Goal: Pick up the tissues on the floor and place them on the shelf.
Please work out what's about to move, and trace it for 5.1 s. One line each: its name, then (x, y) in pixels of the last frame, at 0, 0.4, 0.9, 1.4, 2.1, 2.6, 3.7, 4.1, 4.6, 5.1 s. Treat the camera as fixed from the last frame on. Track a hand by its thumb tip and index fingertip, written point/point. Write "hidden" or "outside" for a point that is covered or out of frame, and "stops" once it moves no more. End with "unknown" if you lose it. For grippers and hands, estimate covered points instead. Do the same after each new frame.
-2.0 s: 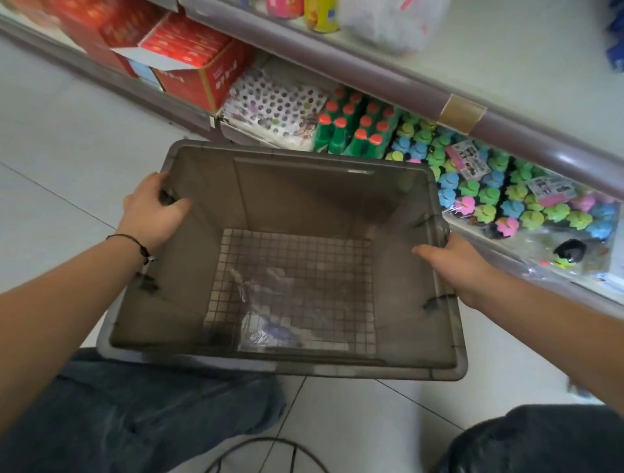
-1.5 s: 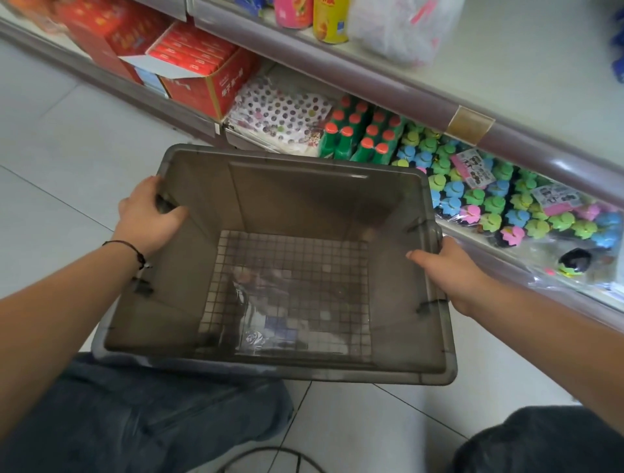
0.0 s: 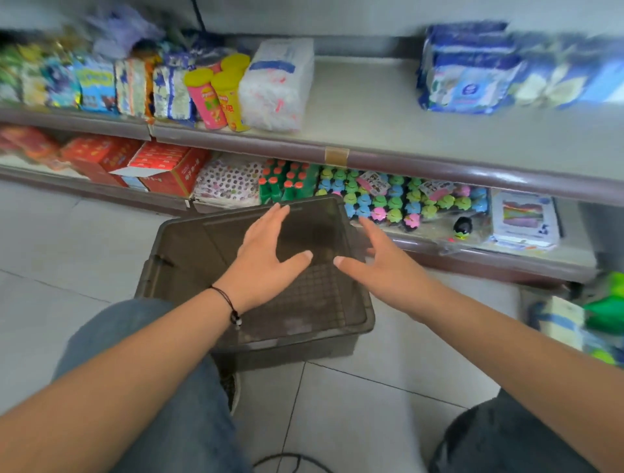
cream tissue pack with blue bow print: (562, 323) (562, 323) (562, 323) (562, 323) (562, 328) (568, 333) outside outside outside outside
small green pocket tissue pack: (605, 357) (605, 357) (605, 357) (605, 357) (605, 361) (608, 354) outside outside outside outside
left hand: (312, 249)/(290, 200) (473, 263)/(446, 195) outside outside (586, 340)/(548, 316) (594, 353)/(557, 340) outside outside outside outside/(600, 91)
right hand: (332, 254)/(359, 207) (519, 302)/(538, 250) outside outside (590, 354)/(608, 368) (591, 349)/(599, 357) outside outside outside outside

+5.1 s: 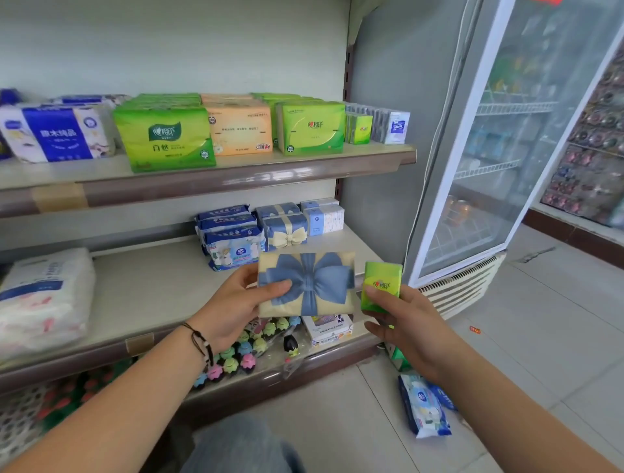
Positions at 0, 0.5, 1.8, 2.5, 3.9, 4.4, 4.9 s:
cream tissue pack with blue bow print: (306, 284) (300, 263) (289, 247) (284, 243) stops
small green pocket tissue pack: (381, 287) (357, 267) (336, 269) (365, 205) (373, 122) (367, 128) (373, 131)
left hand: (294, 287)/(281, 266) (294, 260)/(282, 249) (286, 255)/(281, 247) (354, 217)/(351, 209) (354, 154)/(354, 140) (354, 152)/(356, 134) (370, 188)/(371, 171)
right hand: (367, 291)/(360, 286) (347, 270)/(344, 267) (328, 273)/(325, 268) (356, 215)/(354, 200) (361, 126)/(377, 127) (356, 136)/(372, 132) (390, 162)/(406, 155)

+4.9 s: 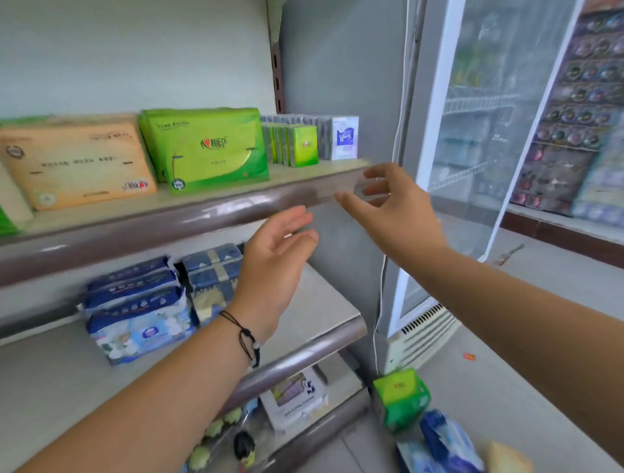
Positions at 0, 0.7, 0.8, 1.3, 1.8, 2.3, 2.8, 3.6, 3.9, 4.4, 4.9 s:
blue floral wet wipes pack: (417, 458) (417, 458) (417, 458) (417, 458) outside outside outside (417, 421) (398, 414) (339, 447) outside
blue floral wet wipes pack: (450, 442) (450, 442) (450, 442) (450, 442) (449, 443) (445, 442) (453, 457) (486, 408) (523, 414) (444, 442) (417, 452)
left hand: (313, 233)/(310, 208) (457, 423)/(464, 407) (455, 428)/(459, 409) (444, 441)/(427, 418) outside outside outside (446, 427)/(436, 408) (445, 457)/(412, 402) outside/(348, 418) outside
right hand: (337, 190)/(361, 176) outside/(532, 460) outside/(534, 468) outside/(500, 472) outside/(461, 425) outside/(460, 421) outside/(470, 454) (511, 429)/(491, 402) outside/(515, 418) outside/(450, 423) outside/(412, 439)

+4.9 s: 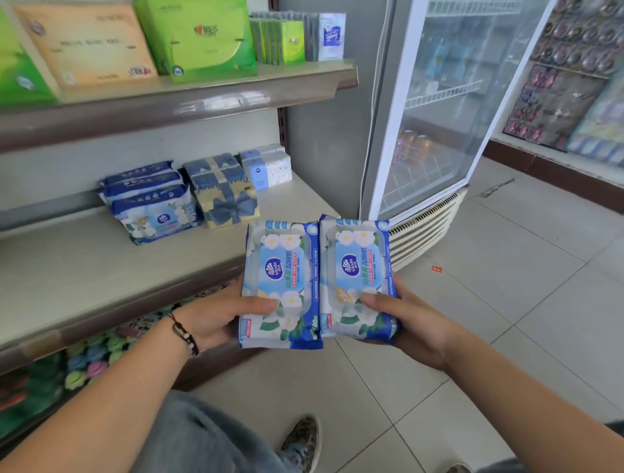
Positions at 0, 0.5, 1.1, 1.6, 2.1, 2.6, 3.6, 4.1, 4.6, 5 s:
blue floral wet wipes pack: (281, 284) (210, 293) (111, 289) (130, 237) (147, 233) (153, 233) (138, 218) stops
blue floral wet wipes pack: (357, 279) (295, 286) (215, 282) (203, 272) (198, 239) (205, 228) (194, 228) (158, 242) (153, 255) (159, 250)
left hand: (278, 319)/(295, 287) (219, 314)/(219, 271) (110, 297)/(113, 266) (136, 250)/(121, 227) (150, 247)/(139, 222) (157, 243)/(150, 217) (152, 239)/(143, 221) (136, 263)/(131, 252) (131, 266)/(124, 250) (140, 262)/(126, 239)
right hand: (360, 305)/(354, 271) (295, 283)/(295, 266) (205, 285)/(216, 266) (202, 266)/(205, 257) (197, 236)/(200, 227) (206, 229)/(205, 219) (195, 226)/(194, 216) (162, 243)/(160, 233) (179, 237)/(176, 227) (198, 220)/(208, 207)

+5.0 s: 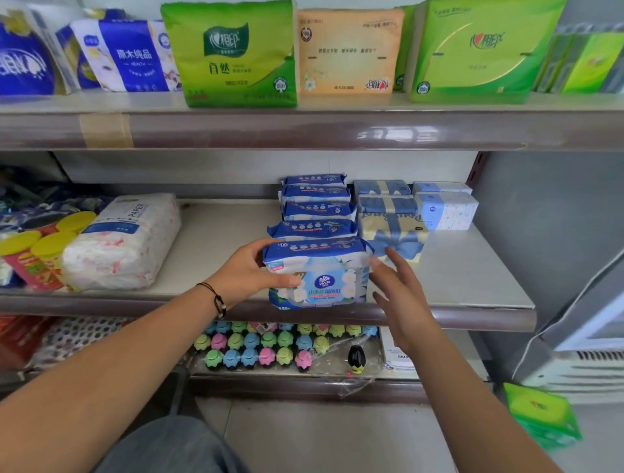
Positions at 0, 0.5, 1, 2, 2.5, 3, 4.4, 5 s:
green soft tissue pack: (539, 413) (539, 413) (539, 413) (539, 413) (539, 413) (539, 413) (540, 415) (529, 429)
green soft tissue pack: hidden hidden hidden hidden hidden (544, 448) (544, 448) (572, 443)
left hand: (297, 282)/(291, 250) (302, 279)/(297, 243) (298, 283)/(288, 247) outside/(472, 373) outside outside (537, 417)/(520, 415) (517, 432)/(511, 427)
right hand: (369, 260)/(380, 245) (406, 251)/(401, 245) (394, 248)/(380, 239) outside/(610, 458) outside outside (578, 440)/(579, 440) (561, 445)/(569, 458)

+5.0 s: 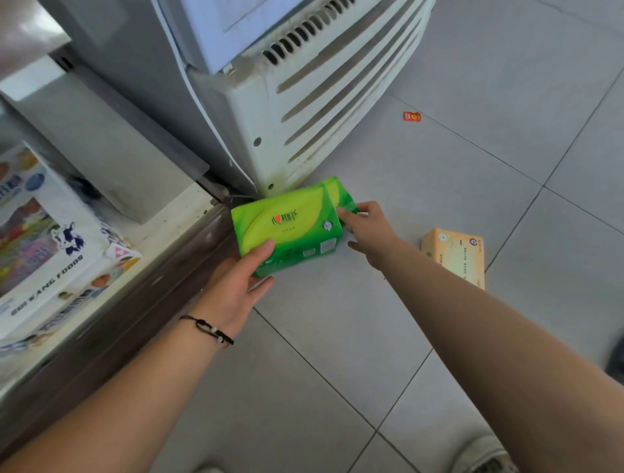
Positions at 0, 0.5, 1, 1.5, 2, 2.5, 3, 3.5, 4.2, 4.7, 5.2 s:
green soft tissue pack: (286, 227) (259, 291) (240, 274) (239, 279) (248, 304) outside (289, 440) hidden hidden hidden hidden
green soft tissue pack: (336, 198) (309, 217) (299, 220) (299, 229) (328, 254) (339, 414) (386, 409) hidden hidden hidden hidden
left hand: (270, 249)/(273, 240) (240, 307)/(246, 302) (223, 288)/(230, 281) (225, 301)/(230, 289) (234, 347)/(233, 299) (305, 425)/(278, 387) (289, 420)/(250, 400) unknown
right hand: (336, 205)/(350, 210) (337, 213)/(351, 218) (312, 205)/(322, 207) (317, 208)/(325, 217) (349, 252)/(339, 227) (354, 374)/(370, 318) (408, 385)/(410, 362) unknown

